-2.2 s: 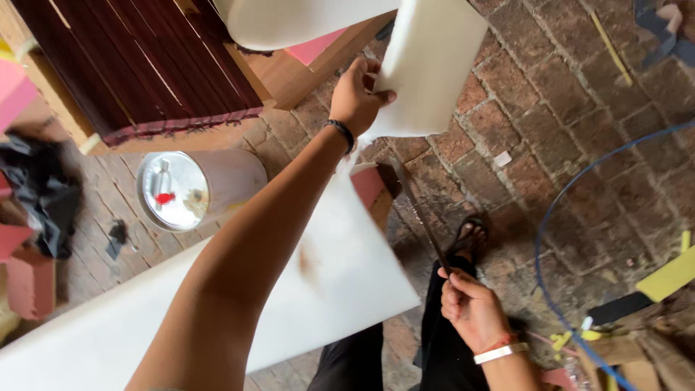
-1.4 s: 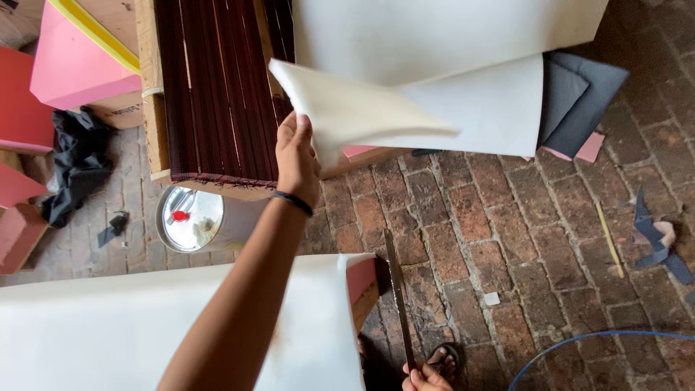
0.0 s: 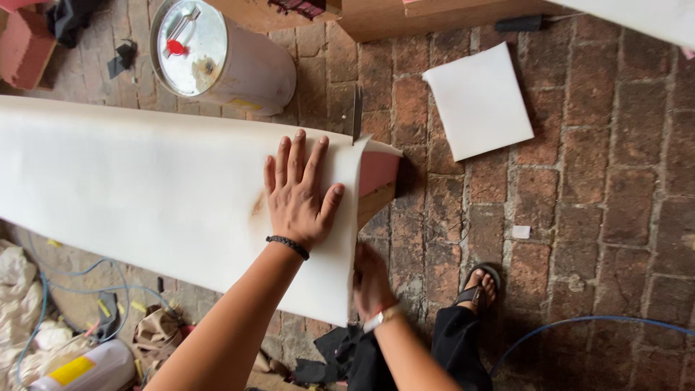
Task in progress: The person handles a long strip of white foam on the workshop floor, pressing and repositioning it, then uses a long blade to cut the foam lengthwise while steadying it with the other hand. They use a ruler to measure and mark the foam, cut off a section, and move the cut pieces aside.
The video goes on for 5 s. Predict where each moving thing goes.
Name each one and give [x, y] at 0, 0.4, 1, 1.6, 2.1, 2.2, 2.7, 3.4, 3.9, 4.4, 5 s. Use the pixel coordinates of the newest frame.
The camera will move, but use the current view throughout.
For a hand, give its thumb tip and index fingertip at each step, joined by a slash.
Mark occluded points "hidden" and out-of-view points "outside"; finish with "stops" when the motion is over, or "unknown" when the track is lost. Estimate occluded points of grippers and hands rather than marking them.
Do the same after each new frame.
long metal blade: [357, 117] [359, 137] [363, 73] [364, 93] [364, 111] [365, 123] [361, 181] [416, 152] [482, 214] [568, 187] [479, 180]
thin white foam sliver: hidden hidden hidden [350, 117] [350, 117] [350, 117] [350, 117] [350, 117] [407, 249] [364, 191] [441, 206]
wooden frame covered with white foam sheet: [179, 195] [168, 190] [172, 165] [173, 155] [175, 150] [173, 150] [180, 156] [181, 184] [192, 181] stops
left hand: [342, 185]/[319, 137] [344, 170]/[322, 123] [339, 118]/[326, 77] [338, 103]/[331, 63] [335, 106]/[331, 64] [332, 109]/[328, 67] [331, 110]/[326, 67] [329, 159]/[324, 121] stops
right hand: [354, 247]/[352, 255] [350, 261]/[345, 271] [359, 235]/[348, 240] [352, 261]/[342, 272] [348, 261]/[346, 278] [352, 256]/[344, 277] [341, 308]/[336, 321] [369, 243]/[365, 237] [423, 262]/[422, 258] [485, 235]/[489, 240] [426, 237]/[422, 232]

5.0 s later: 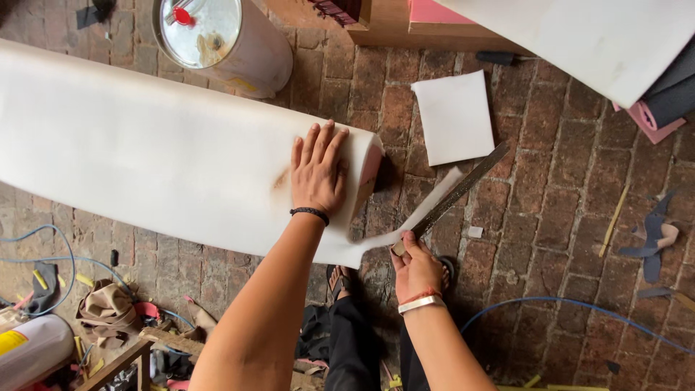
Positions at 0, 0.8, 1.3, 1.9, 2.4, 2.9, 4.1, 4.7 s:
long metal blade: [458, 191] [531, 163] [431, 125] [388, 84] [265, 66] [146, 77] outside outside
thin white foam sliver: [424, 209] [497, 163] [464, 166] [464, 166] hidden hidden hidden hidden
left hand: [341, 162]/[342, 129] [341, 163]/[341, 132] [342, 162]/[341, 130] [361, 165]/[353, 121] [271, 169]/[255, 134] [124, 140]/[106, 115] outside outside
right hand: [411, 234]/[407, 229] [488, 207]/[487, 209] [414, 207]/[412, 209] [373, 197]/[375, 193] [275, 177]/[279, 176] [171, 164]/[179, 158] outside outside

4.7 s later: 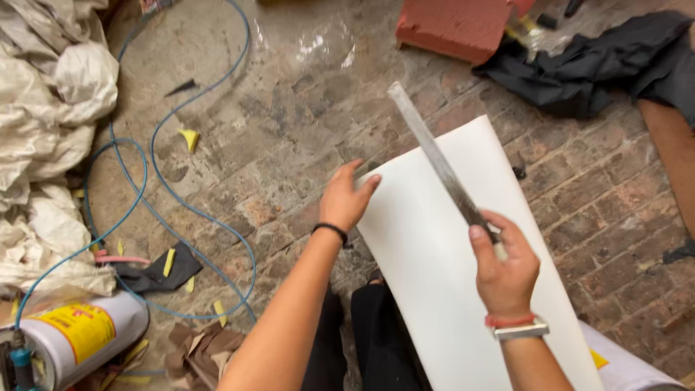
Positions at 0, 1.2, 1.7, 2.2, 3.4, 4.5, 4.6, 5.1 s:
long metal blade: [439, 163] [417, 172] [414, 180] [422, 196] [458, 238] [469, 290] [496, 304] [514, 340]
long white foam strip: hidden hidden hidden [377, 206] [383, 222] [389, 231] [391, 229] [400, 252]
wooden frame covered with white foam sheet: [467, 288] [489, 295] [493, 297] [497, 297] [527, 331] stops
left hand: [378, 177]/[360, 159] [395, 185]/[381, 191] [392, 182]/[376, 189] [379, 198]/[352, 200] [381, 229]/[376, 241] [414, 270]/[401, 273] [414, 269]/[401, 273] [440, 329]/[428, 329]
right hand: [475, 232]/[483, 217] [461, 197]/[451, 186] [449, 193]/[432, 186] [447, 201]/[438, 197] [506, 253]/[486, 236] [494, 299]/[481, 285] [548, 325]/[534, 305] [577, 365]/[559, 337]

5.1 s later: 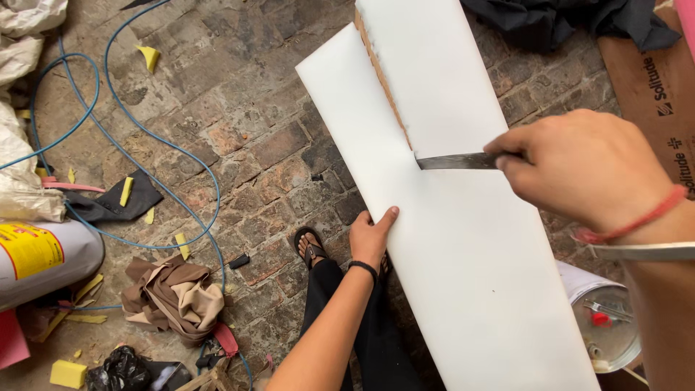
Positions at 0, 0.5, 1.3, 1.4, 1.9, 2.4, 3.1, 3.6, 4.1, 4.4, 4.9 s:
long metal blade: [456, 162] [461, 190] [483, 235] [466, 243] [468, 284] [478, 304] [494, 335] [504, 367] [520, 380] [513, 390] outside
long white foam strip: [358, 136] [360, 137] [401, 212] [403, 229] [410, 243] [419, 267] [440, 316] [442, 321] [453, 330] [449, 340] [448, 344]
left hand: [395, 210]/[385, 219] [385, 208]/[377, 220] [411, 250]/[397, 251] [421, 271]/[407, 269] [417, 271]/[402, 274] [442, 323]/[429, 321] [434, 317]/[423, 320] [429, 314]/[417, 318] [443, 326]/[421, 321] [478, 389]/[456, 380] [463, 373]/[443, 369]
right hand: [512, 164]/[499, 154] [509, 197]/[487, 190] [528, 240]/[513, 232] [509, 249]/[494, 245] [489, 288]/[488, 289] [503, 312]/[488, 303] [525, 349]/[511, 337] [526, 380]/[518, 373] outside/[528, 374] outside/[519, 381] outside

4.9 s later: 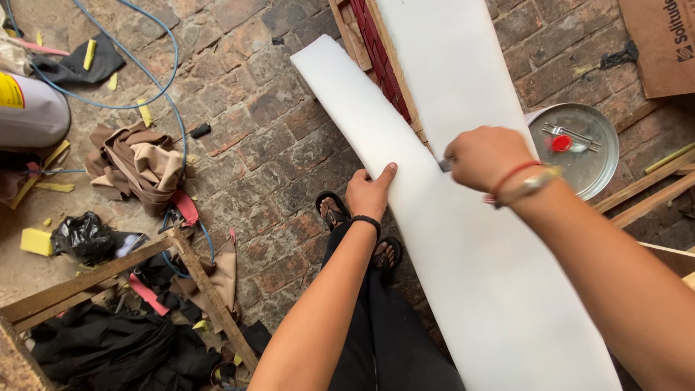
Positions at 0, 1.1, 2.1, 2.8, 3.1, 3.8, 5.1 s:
long metal blade: [445, 165] [497, 225] [505, 300] [547, 336] [534, 360] outside outside
long white foam strip: [380, 141] [405, 174] [422, 225] [427, 241] [435, 268] [464, 317] [477, 350]
left hand: [394, 166]/[378, 178] [434, 273]/[420, 274] [467, 322]/[451, 325] [458, 315]/[442, 316] [461, 318]/[443, 317] [492, 375]/[472, 367] outside
right hand: [461, 166]/[451, 164] [550, 245]/[522, 226] [528, 310]/[514, 294] [590, 357]/[571, 334] [547, 370]/[534, 348] outside outside

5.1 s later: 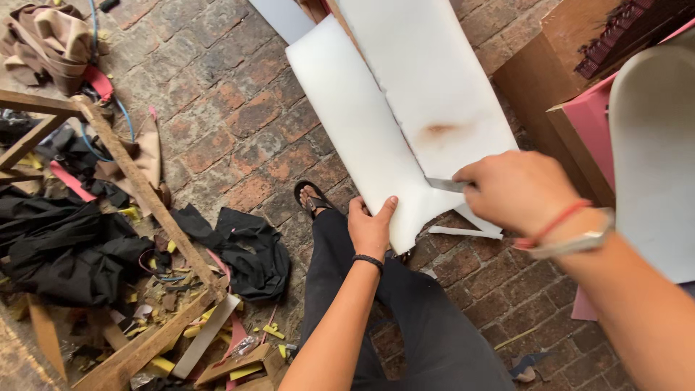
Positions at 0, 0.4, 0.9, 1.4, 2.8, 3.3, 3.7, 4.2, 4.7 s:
long metal blade: [446, 186] [458, 199] [457, 237] [450, 261] outside hidden hidden hidden hidden
long white foam strip: [356, 125] [351, 132] [353, 135] [317, 161] outside outside outside outside hidden
left hand: [393, 197]/[373, 199] [391, 200]/[371, 202] [389, 204]/[368, 205] [320, 222]/[304, 218] outside outside outside outside unknown
right hand: [478, 193]/[460, 182] [483, 220]/[484, 202] [484, 289]/[483, 275] [496, 330]/[492, 311] outside unknown

